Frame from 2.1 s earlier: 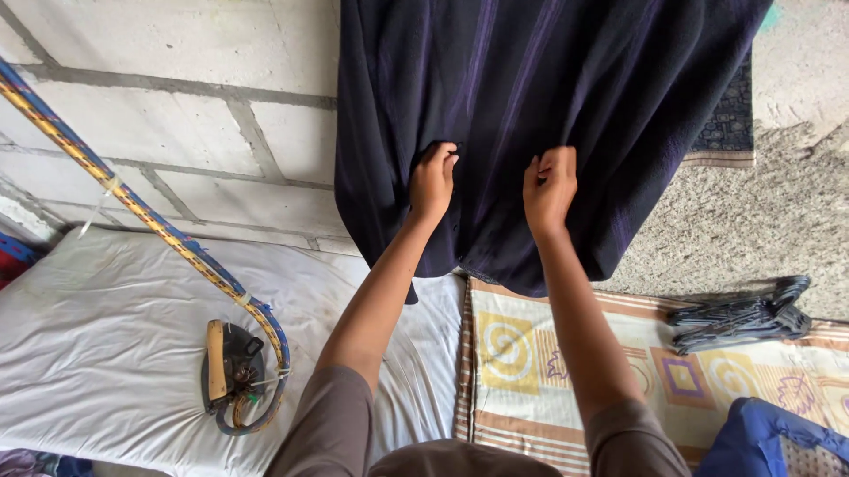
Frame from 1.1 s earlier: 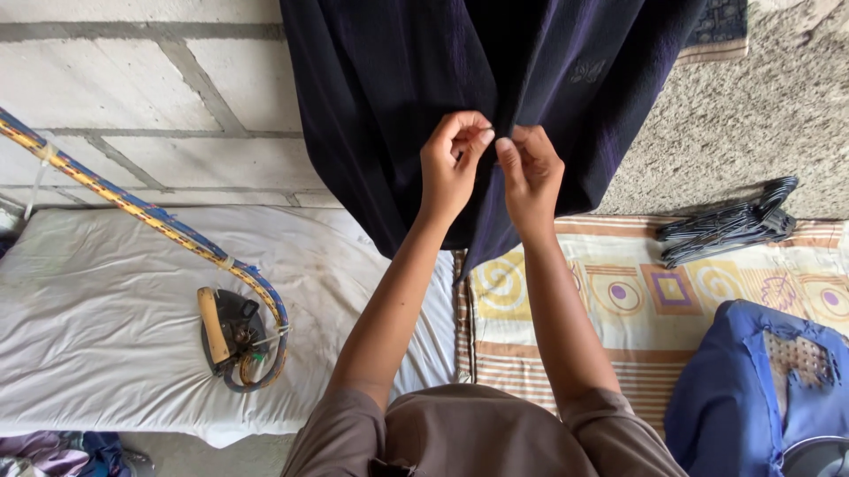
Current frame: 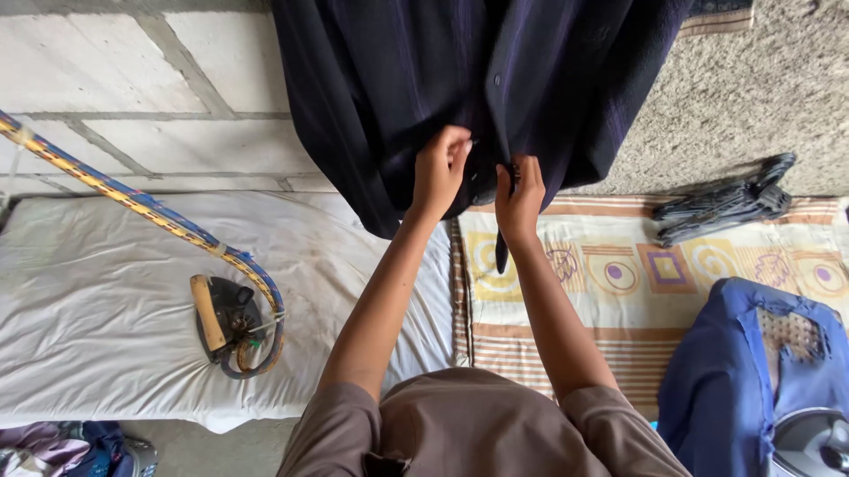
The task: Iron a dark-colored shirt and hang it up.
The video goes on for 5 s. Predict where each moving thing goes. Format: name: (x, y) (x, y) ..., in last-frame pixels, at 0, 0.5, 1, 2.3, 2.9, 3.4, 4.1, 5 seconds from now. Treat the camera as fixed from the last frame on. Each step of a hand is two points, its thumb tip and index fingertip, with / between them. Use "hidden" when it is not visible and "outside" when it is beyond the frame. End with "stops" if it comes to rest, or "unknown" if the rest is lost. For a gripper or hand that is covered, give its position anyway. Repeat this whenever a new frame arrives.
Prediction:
dark shirt with purple stripes: (471, 80) (470, 63) (479, 108) (473, 94) (478, 47) (455, 46) (498, 23) (485, 77)
left hand: (470, 145)/(469, 134) (481, 158)/(479, 152) (480, 245)/(478, 239) (395, 228)/(392, 222) (359, 220)/(380, 224) (328, 252)/(336, 248) (321, 312)/(324, 320) (442, 274)/(447, 273)
right hand: (501, 166)/(509, 159) (509, 208)/(517, 208) (497, 245)/(506, 242) (554, 226)/(537, 225) (574, 176)/(547, 182) (558, 156)/(529, 161) outside (484, 228)/(483, 208)

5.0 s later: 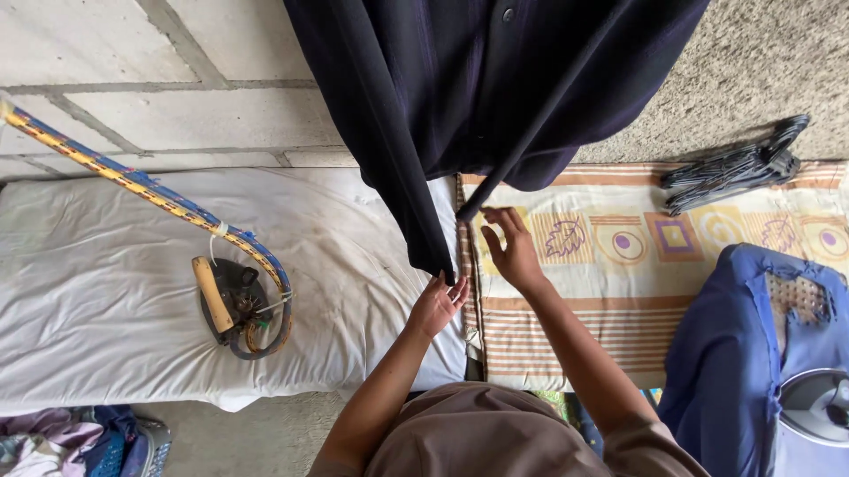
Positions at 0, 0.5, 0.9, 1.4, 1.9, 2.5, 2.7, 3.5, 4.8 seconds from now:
dark shirt with purple stripes: (484, 66) (486, 47) (481, 51) (484, 85) (443, 112) (502, 133) (494, 120) (500, 53) (545, 12)
steam iron with black handle: (817, 405) (817, 405) (817, 405) (817, 405) (817, 405) (834, 425) (748, 431) (362, 179) outside
left hand: (442, 273)/(446, 272) (453, 298)/(451, 301) (441, 308)/(435, 314) (421, 289)/(438, 291) (416, 302)/(431, 293) (464, 281)/(467, 280) (471, 283)/(469, 276) (458, 298)/(461, 300) (434, 304)/(432, 305)
right hand: (485, 230)/(484, 209) (393, 167)/(398, 156) (339, 50)/(357, 54) (433, 270)/(442, 272) (815, 393)/(841, 352) (845, 421)/(847, 420) (789, 448)/(771, 437) (402, 191)/(427, 179) outside

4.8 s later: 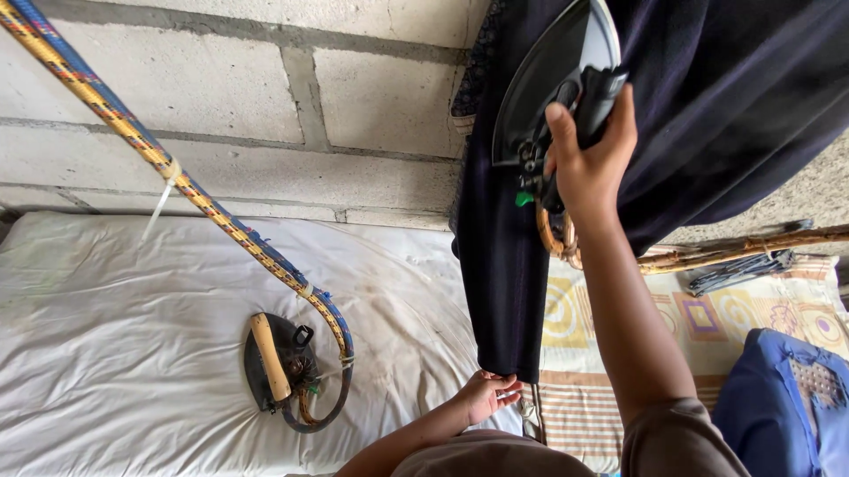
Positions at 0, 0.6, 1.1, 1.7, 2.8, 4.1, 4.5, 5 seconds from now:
dark shirt with purple stripes: (650, 119) (602, 138) (592, 156) (598, 193) (594, 195) (580, 159) (584, 162) (566, 154)
steam iron with black handle: (557, 99) (554, 245) (682, 288) (558, 346) (550, 317) (763, 192) outside outside
left hand: (516, 376)/(513, 377) (517, 379)/(517, 382) (495, 384)/(494, 387) (538, 421)/(540, 417) (528, 435)/(526, 432) (508, 391)/(509, 385) (577, 308)/(569, 297) (644, 244)/(630, 224)
right hand: (553, 101)/(582, 95) (551, 246)/(569, 244) (691, 335)/(701, 295) (541, 396)/(515, 341) (537, 376)/(522, 332) outside outside outside

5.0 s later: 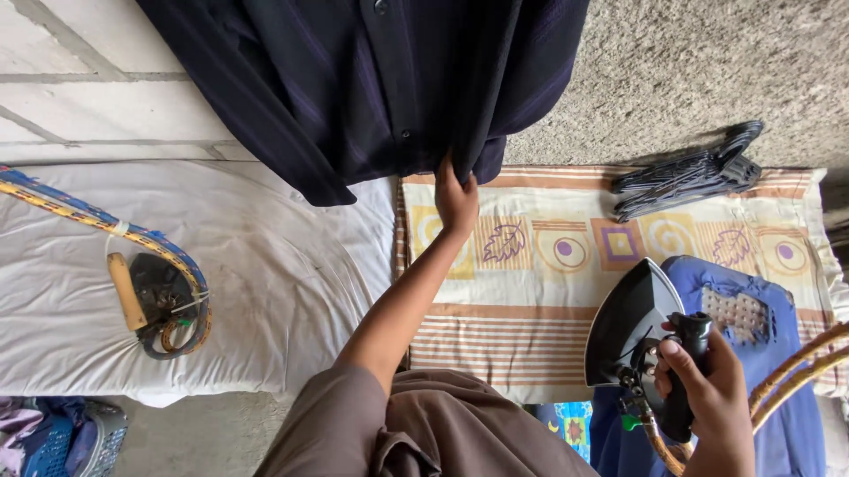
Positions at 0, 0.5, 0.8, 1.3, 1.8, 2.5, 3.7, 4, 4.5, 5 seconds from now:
dark shirt with purple stripes: (391, 73) (399, 93) (384, 87) (326, 80) (330, 66) (334, 102) (323, 65) (349, 89) (340, 156) (329, 136)
steam iron with black handle: (643, 338) (547, 255) (380, 261) (400, 76) outside (332, 224) (599, 370) (656, 401) (699, 474) (698, 460)
left hand: (470, 172)/(449, 150) (379, 277)/(377, 273) (370, 312)/(371, 306) (336, 351)/(338, 344) (323, 357)/(330, 353) (315, 365)/(325, 360) (365, 342)/(366, 339) (409, 284)/(409, 279) (431, 175)/(409, 160) (406, 215)/(399, 214)
right hand: (669, 343)/(668, 329) (544, 285)/(558, 250) (372, 312)/(378, 268) (356, 128)/(391, 84) outside (318, 274)/(325, 231) unknown

